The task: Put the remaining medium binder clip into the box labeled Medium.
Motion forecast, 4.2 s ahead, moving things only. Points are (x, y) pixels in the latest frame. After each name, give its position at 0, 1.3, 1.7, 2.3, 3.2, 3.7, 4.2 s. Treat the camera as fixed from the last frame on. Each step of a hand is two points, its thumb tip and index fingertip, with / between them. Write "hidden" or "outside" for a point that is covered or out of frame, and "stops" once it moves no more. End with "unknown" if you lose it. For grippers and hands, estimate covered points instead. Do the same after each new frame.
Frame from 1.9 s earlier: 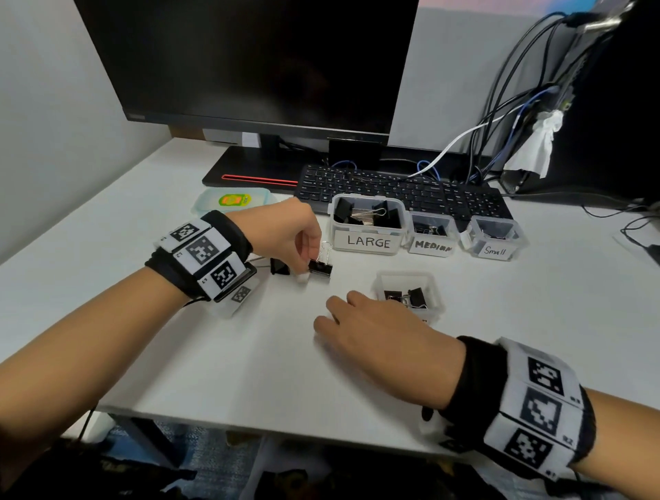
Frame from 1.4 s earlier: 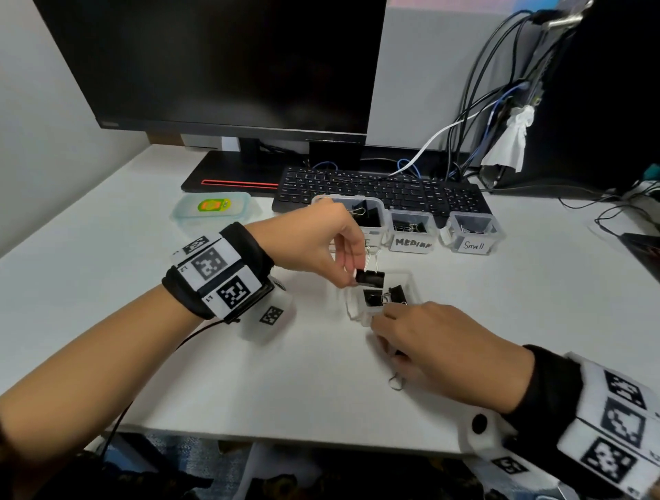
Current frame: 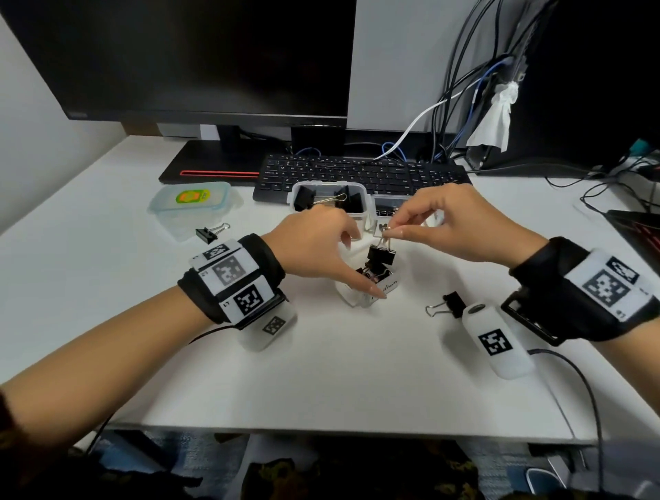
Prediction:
medium black binder clip: (381, 255) (400, 277) (400, 277) hidden hidden hidden hidden
medium black binder clip: (451, 304) (451, 304) (451, 304) (451, 304) (398, 232) (377, 262) (329, 265)
small clear box labeled Medium: (369, 280) (391, 284) (389, 283) (388, 284) (311, 259) stops
left hand: (384, 293)/(354, 248) (388, 295)/(383, 262) (389, 295)/(379, 258) (386, 295)/(379, 258) (353, 290)/(334, 254) (229, 204)/(224, 208) (192, 202)/(189, 208)
right hand: (387, 236)/(387, 236) (425, 236)/(408, 232) (425, 265)/(397, 279) (439, 241)/(428, 243) (392, 250)/(392, 231) (374, 260)/(366, 256) (333, 263)/(329, 267)

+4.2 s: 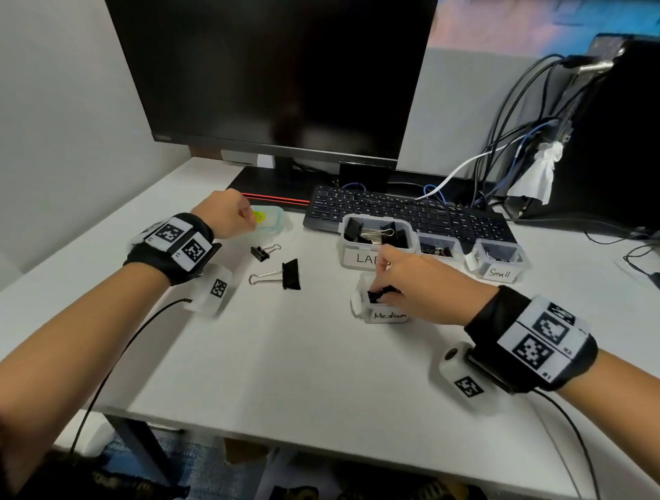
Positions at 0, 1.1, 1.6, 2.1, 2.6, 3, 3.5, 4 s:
medium black binder clip: (262, 253) (264, 256) (321, 256) (366, 271) (356, 272) hidden hidden hidden
large black binder clip: (289, 274) (283, 284) (291, 288) (291, 288) (297, 284) (303, 284) (326, 230) (356, 190)
small clear box labeled Medium: (383, 303) (383, 303) (383, 303) (383, 303) (383, 303) (366, 285) (411, 299) (462, 308)
left hand: (253, 222)/(249, 227) (258, 261)/(256, 252) (313, 253)/(318, 250) (313, 245)/(307, 236) (298, 302)/(299, 277) (302, 301)/(306, 275) (332, 243)/(337, 228) (373, 184)/(361, 181)
right hand: (382, 293)/(376, 297) (296, 300)/(286, 295) (338, 256)/(334, 240) (368, 253)/(375, 256) (349, 276)/(353, 262) (356, 303)/(363, 260) (420, 310)/(409, 268) (429, 277)/(438, 246)

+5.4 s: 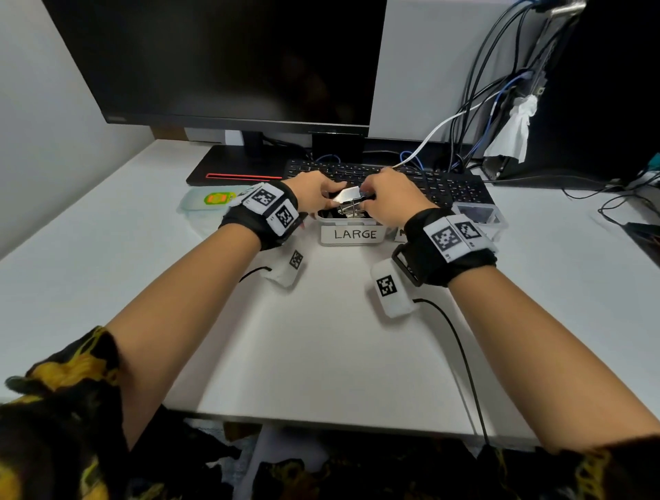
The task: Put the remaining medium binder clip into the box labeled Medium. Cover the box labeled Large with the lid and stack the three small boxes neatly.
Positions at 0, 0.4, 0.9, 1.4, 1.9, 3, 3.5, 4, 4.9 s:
large black binder clip: (350, 196) (341, 199) (350, 209) (377, 188) (406, 171) (377, 226) (373, 233) hidden hidden
clear box labeled LARGE: (353, 224) (354, 226) (363, 238) (367, 238) (375, 253) (375, 253) (375, 253) (375, 253) (349, 258)
blue-rimmed lid with yellow-green sticker: (218, 199) (218, 199) (218, 199) (218, 199) (218, 199) (218, 199) (218, 199) (218, 199) (237, 201)
left hand: (337, 205)/(347, 184) (345, 238)/(327, 194) (337, 250)/(329, 219) (359, 225)/(340, 225) (350, 206)/(333, 236) (364, 242)/(347, 214) (367, 241)/(341, 219) (369, 224)/(339, 222) (245, 199)/(199, 189)
right hand: (361, 201)/(361, 189) (350, 203)/(356, 181) (357, 216)/(356, 200) (372, 199)/(377, 184) (396, 180)/(417, 167) (373, 237)/(380, 222) (378, 244)/(373, 218) (379, 248)/(376, 220) (338, 279)/(367, 221)

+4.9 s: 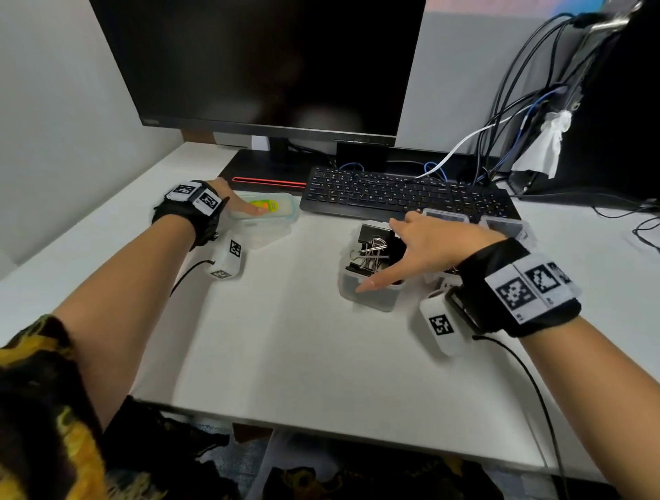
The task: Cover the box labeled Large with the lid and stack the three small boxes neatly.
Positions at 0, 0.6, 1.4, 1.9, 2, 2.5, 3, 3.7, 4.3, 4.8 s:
clear box labeled LARGE: (373, 268) (360, 278) (351, 270) (351, 270) (351, 270) (354, 275) (355, 275) (354, 278) (351, 262) (352, 263)
blue-rimmed lid with yellow-green sticker: (263, 206) (265, 202) (346, 208) (358, 239) (355, 239) (359, 246) (360, 251) (358, 251) (353, 238) (354, 237)
left hand: (270, 204)/(226, 192) (260, 194)/(237, 195) (323, 183)/(333, 192) (339, 210)/(321, 223) (334, 210)/(317, 224) (330, 219)/(320, 226) (346, 242)/(360, 213) (349, 300)/(352, 239) (349, 278)/(343, 209) (332, 221)/(316, 223)
right hand: (364, 289)/(392, 232) (374, 314)/(367, 226) (378, 175)/(383, 200) (380, 220)/(389, 224) (381, 223)/(387, 225) (389, 231)/(389, 240) (385, 239)/(385, 231) (361, 296)/(371, 242) (358, 277)/(373, 216) (372, 242)/(398, 253)

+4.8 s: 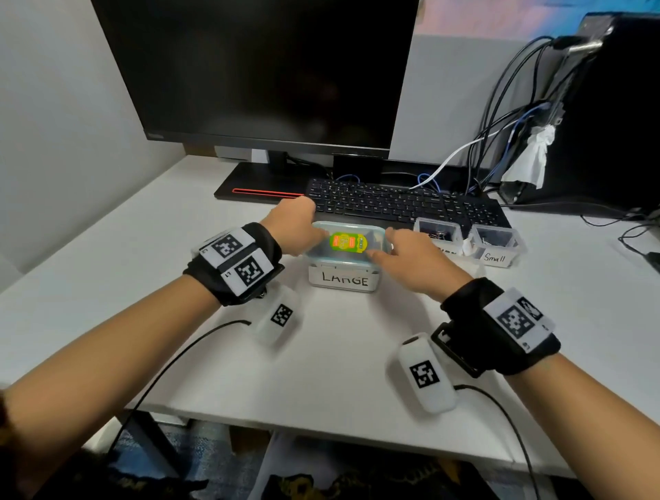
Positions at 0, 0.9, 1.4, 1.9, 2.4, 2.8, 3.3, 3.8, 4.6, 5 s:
small clear box labeled Medium: (466, 273) (466, 273) (452, 283) (445, 284) (402, 290) (407, 289) (407, 289) (411, 298) stops
small clear box labeled MEDIUM in bold capitals: (439, 236) (439, 236) (439, 236) (439, 236) (439, 236) (438, 240) (437, 237) (440, 239) (410, 270) (411, 271)
clear box labeled LARGE: (345, 268) (350, 260) (313, 238) (287, 234) stops
blue-rimmed lid with yellow-green sticker: (348, 243) (345, 233) (313, 211) (285, 209) (278, 211) stops
left hand: (328, 229)/(313, 232) (366, 255)/(369, 234) (335, 231)/(330, 213) (303, 216)/(301, 217) (360, 229)/(349, 203) (402, 300)/(396, 263) (401, 300)/(401, 262) (399, 212)/(378, 240) (403, 240)/(379, 255) (402, 242)/(380, 255)
right hand: (366, 249)/(391, 259) (401, 242)/(413, 224) (443, 296)/(442, 242) (454, 301)/(456, 259) (416, 274)/(429, 250) (446, 257)/(448, 217) (446, 240)/(447, 213) (446, 255)/(453, 209) (421, 286)/(427, 232) (430, 249)/(440, 262)

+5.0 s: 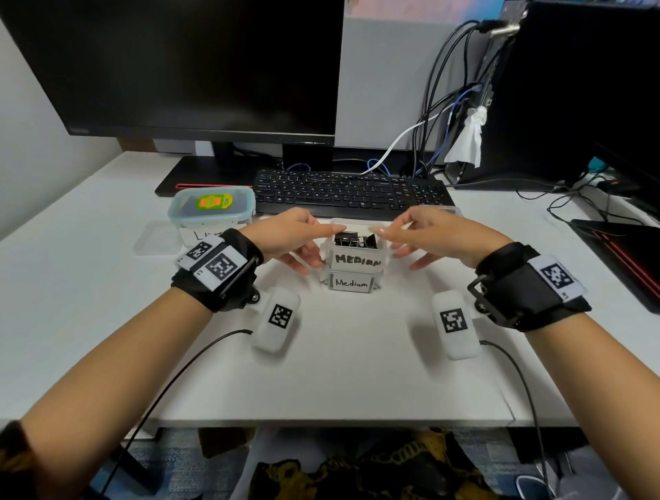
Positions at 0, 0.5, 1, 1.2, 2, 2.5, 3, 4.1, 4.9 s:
small clear box labeled Small: (443, 217) (443, 217) (443, 217) (443, 217) (436, 226) (434, 228) (364, 201) (362, 216) (364, 220)
left hand: (346, 224)/(327, 239) (347, 225)/(334, 252) (346, 227)/(334, 248) (347, 225)/(334, 250) (344, 219)/(331, 246) (330, 217)/(323, 246) (322, 233)/(327, 223) (345, 179)/(333, 224) (347, 185)/(328, 212)
right hand: (371, 230)/(385, 242) (366, 240)/(367, 252) (370, 233)/(371, 252) (367, 228)/(370, 249) (406, 214)/(413, 230) (439, 241)/(446, 216) (364, 221)/(372, 188) (378, 192)/(382, 233) (372, 195)/(375, 232)

